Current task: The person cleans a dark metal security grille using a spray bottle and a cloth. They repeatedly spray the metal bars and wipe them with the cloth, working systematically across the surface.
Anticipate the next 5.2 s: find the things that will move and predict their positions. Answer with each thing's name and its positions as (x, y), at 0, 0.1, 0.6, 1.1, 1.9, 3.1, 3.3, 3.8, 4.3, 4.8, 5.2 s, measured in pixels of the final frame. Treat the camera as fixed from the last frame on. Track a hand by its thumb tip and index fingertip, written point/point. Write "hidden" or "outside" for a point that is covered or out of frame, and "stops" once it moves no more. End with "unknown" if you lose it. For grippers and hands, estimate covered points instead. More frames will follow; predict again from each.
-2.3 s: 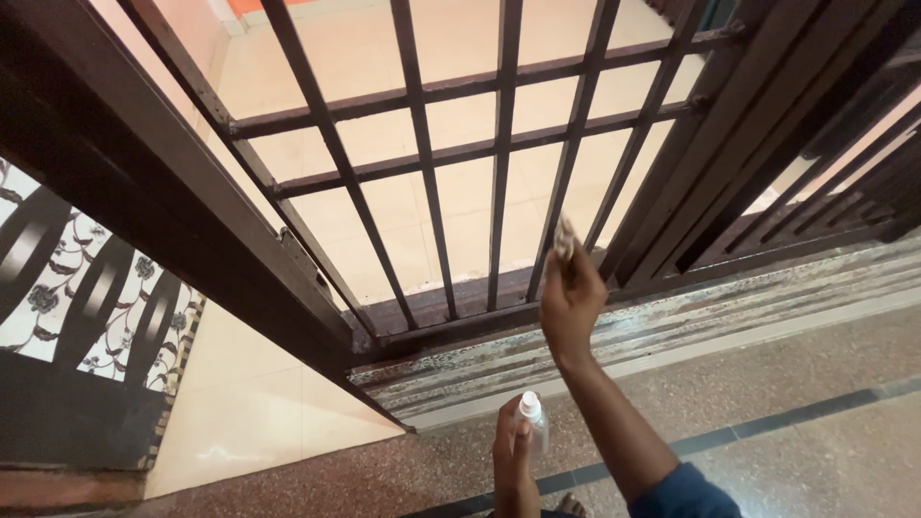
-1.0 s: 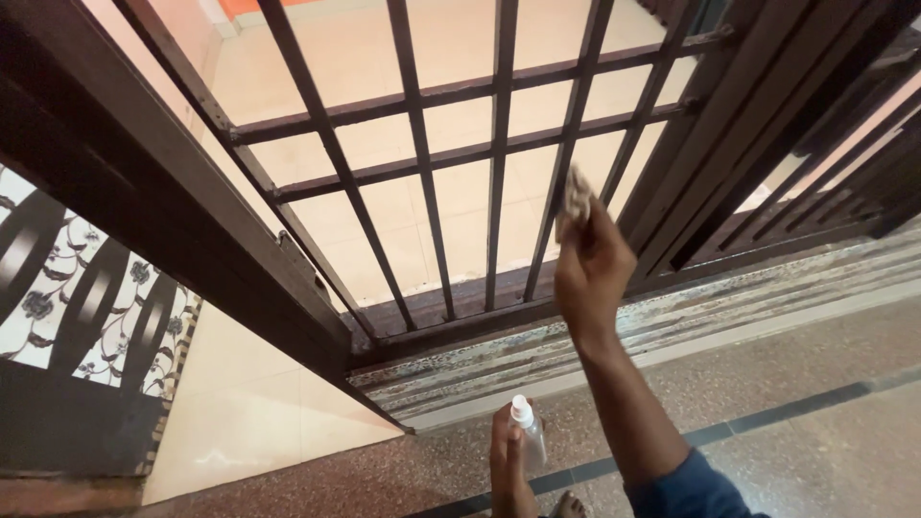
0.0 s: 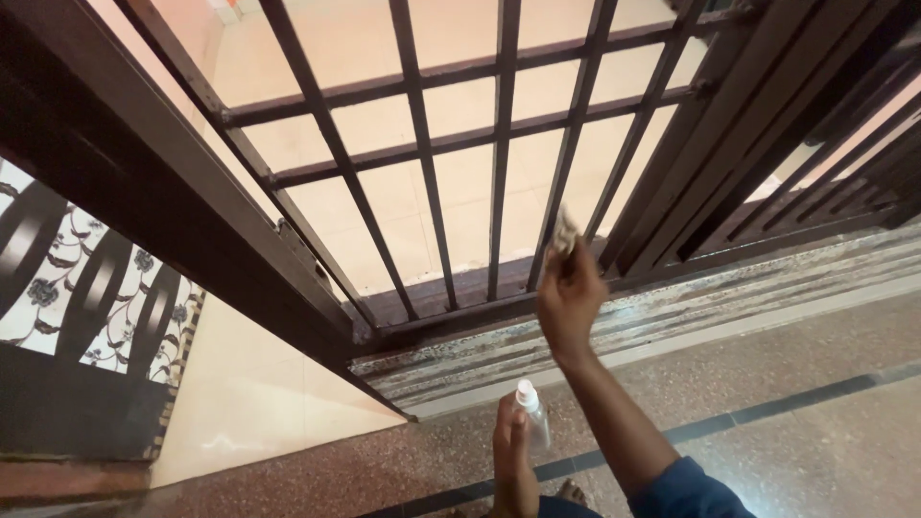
small clear spray bottle: (532, 414) (532, 417) (533, 418) (526, 419) (525, 425) stops
small beige cleaning cloth: (563, 236) (549, 270) (584, 173) (555, 261) (566, 222) (484, 226) (487, 264) (485, 234) (493, 203) (492, 277) (557, 175)
left hand: (519, 415)/(527, 392) (514, 414)/(527, 392) (518, 416)/(531, 394) (512, 416)/(522, 390) (508, 422)/(522, 401) stops
right hand: (553, 253)/(562, 228) (541, 284)/(547, 263) (574, 204)/(583, 170) (549, 273)/(549, 255) (558, 240)/(562, 224) (488, 262)/(466, 243) (490, 294)/(474, 274) (496, 272)/(469, 248) (499, 231)/(472, 215) (501, 305)/(474, 294) (557, 186)/(567, 160)

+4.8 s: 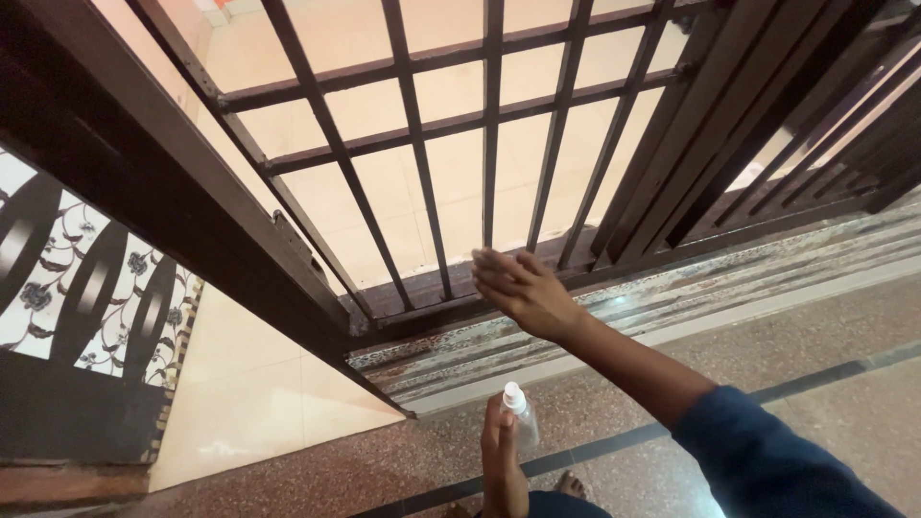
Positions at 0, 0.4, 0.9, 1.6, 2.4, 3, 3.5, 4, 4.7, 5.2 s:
small clear spray bottle: (520, 411) (523, 413) (522, 410) (502, 401) (503, 411) (504, 407) (499, 403) (506, 403) stops
small beige cleaning cloth: (488, 263) (551, 155) (517, 185) (511, 178) (511, 184) (501, 249) (498, 264) (511, 176) (515, 180) (498, 267)
left hand: (505, 411)/(519, 390) (507, 412)/(524, 393) (510, 413)/(524, 392) (486, 402)/(494, 381) (491, 411)/(501, 389) (489, 407)/(501, 386) (485, 407)/(499, 384) (492, 403)/(505, 382) (494, 408)/(512, 388) (490, 413)/(503, 391)
right hand: (498, 291)/(470, 281) (551, 166)/(561, 139) (510, 204)/(519, 171) (506, 194)/(510, 160) (508, 203)/(515, 168) (499, 259)/(500, 235) (495, 275)/(496, 248) (507, 194)/(510, 158) (513, 197)/(514, 168) (493, 273)/(492, 255)

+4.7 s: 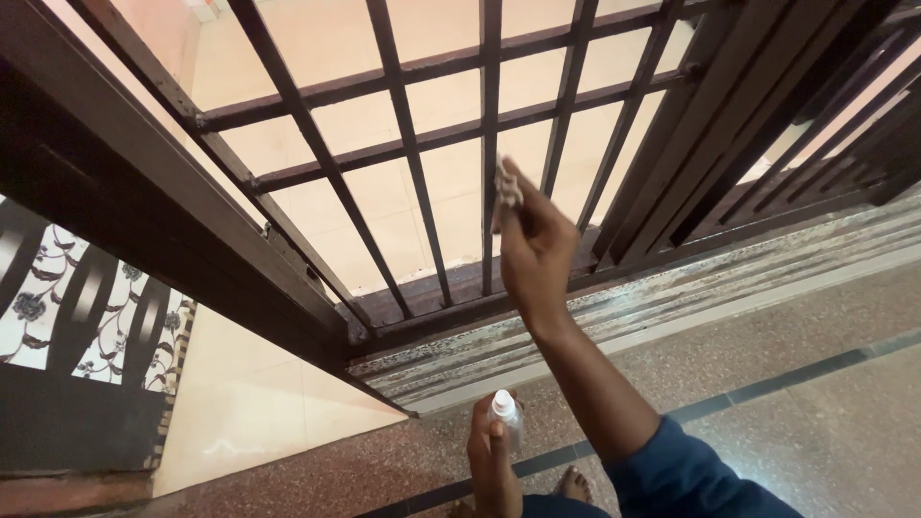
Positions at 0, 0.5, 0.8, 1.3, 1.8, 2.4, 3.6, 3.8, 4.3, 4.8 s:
small beige cleaning cloth: (507, 189) (493, 274) (510, 168) (495, 259) (494, 218) (500, 182) (484, 258) (488, 185) (474, 234) (466, 229)
right hand: (505, 206)/(505, 176) (488, 281)/(486, 262) (508, 189)/(509, 152) (497, 272)/(494, 244) (488, 231)/(462, 221) (492, 224)/(471, 217) (493, 298)/(474, 281) (492, 229)/(461, 217) (490, 273)/(472, 261) (487, 258)/(475, 242)

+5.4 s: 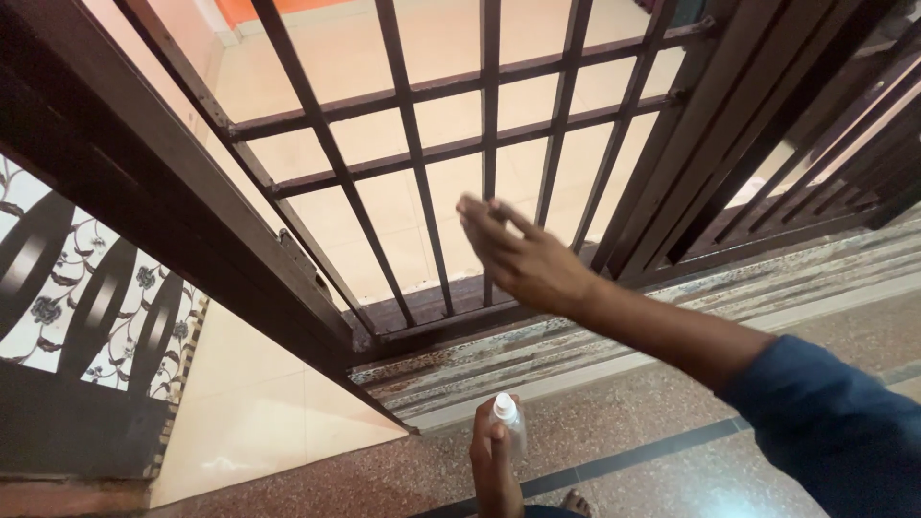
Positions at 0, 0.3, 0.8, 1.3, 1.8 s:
small beige cleaning cloth: (488, 213) (483, 264) (519, 194) (498, 295) (505, 226)
right hand: (504, 254)/(473, 228) (494, 302)/(479, 280) (526, 204)/(522, 177) (497, 302)/(495, 280) (499, 235)/(505, 205)

